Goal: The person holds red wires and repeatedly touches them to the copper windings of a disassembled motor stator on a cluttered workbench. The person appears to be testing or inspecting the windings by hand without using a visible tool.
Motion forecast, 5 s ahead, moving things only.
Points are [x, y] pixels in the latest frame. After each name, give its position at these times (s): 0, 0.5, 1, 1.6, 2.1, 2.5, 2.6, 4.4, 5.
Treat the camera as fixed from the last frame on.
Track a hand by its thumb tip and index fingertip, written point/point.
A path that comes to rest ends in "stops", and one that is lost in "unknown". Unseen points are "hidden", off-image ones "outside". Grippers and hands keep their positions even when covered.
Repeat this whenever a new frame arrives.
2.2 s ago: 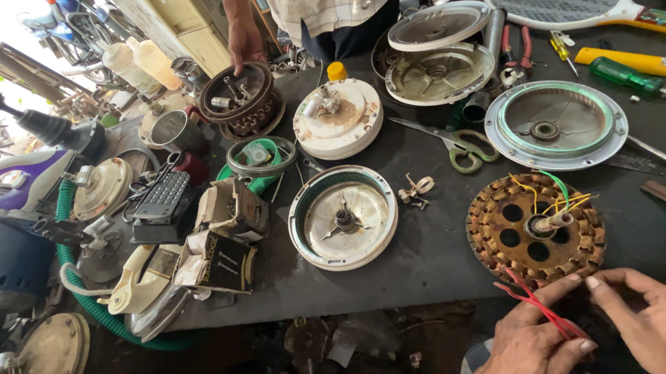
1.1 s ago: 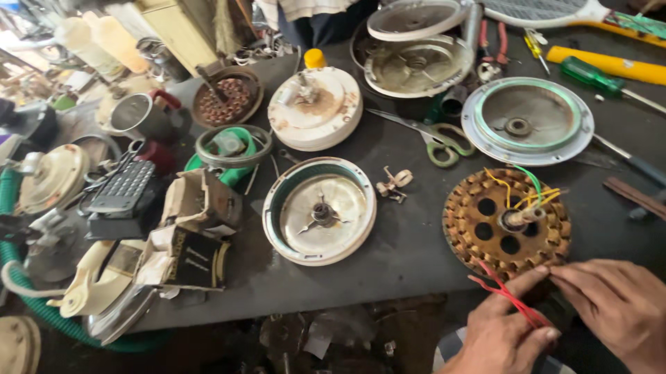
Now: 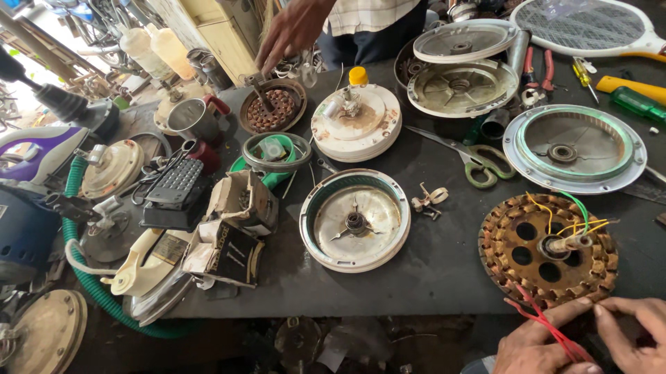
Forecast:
right hand: [598, 309]/[605, 308] [610, 314]/[610, 313] [596, 307]/[591, 310] [592, 312]/[597, 302] [593, 306]/[602, 303] stops

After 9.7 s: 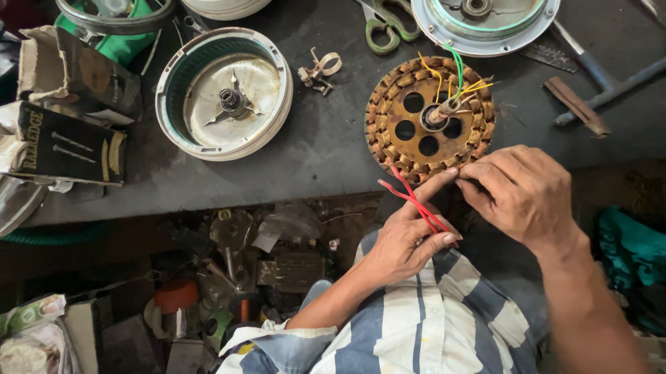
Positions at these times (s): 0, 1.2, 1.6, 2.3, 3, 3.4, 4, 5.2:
red test wires: [423, 210] hidden hidden [462, 228] [516, 265] [513, 273] [507, 270] [504, 271]
left hand: [454, 238]/[454, 236] [458, 241]/[458, 238] [464, 243]/[466, 241] [504, 261]/[504, 253] [487, 265]/[495, 267] [482, 266]/[491, 269] [476, 260]/[485, 264] [482, 261]/[490, 264]
right hand: [460, 178]/[469, 171] [468, 172]/[479, 166] [491, 189]/[491, 180] [488, 257]/[494, 238] [568, 232]/[564, 203] [552, 233]/[556, 198] [543, 243]/[549, 208] [542, 242]/[547, 205]

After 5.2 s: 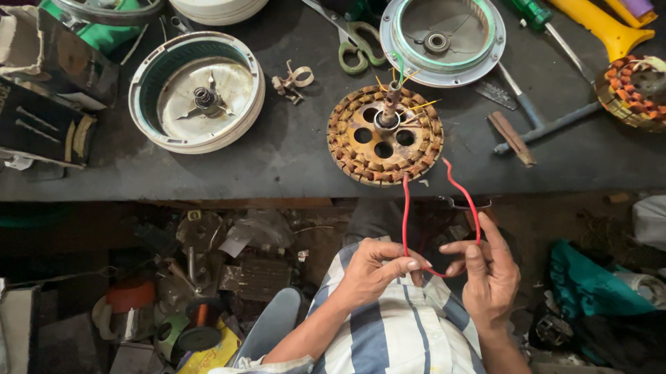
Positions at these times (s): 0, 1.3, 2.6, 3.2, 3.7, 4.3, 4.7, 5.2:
red test wires: [437, 273] [439, 273] [437, 272] [437, 271] [444, 260] [443, 254] stops
right hand: [471, 247]/[479, 215] [468, 248]/[475, 215] [465, 245]/[471, 213] [467, 246]/[474, 214] [494, 215]/[503, 185] [494, 202]/[502, 174] stops

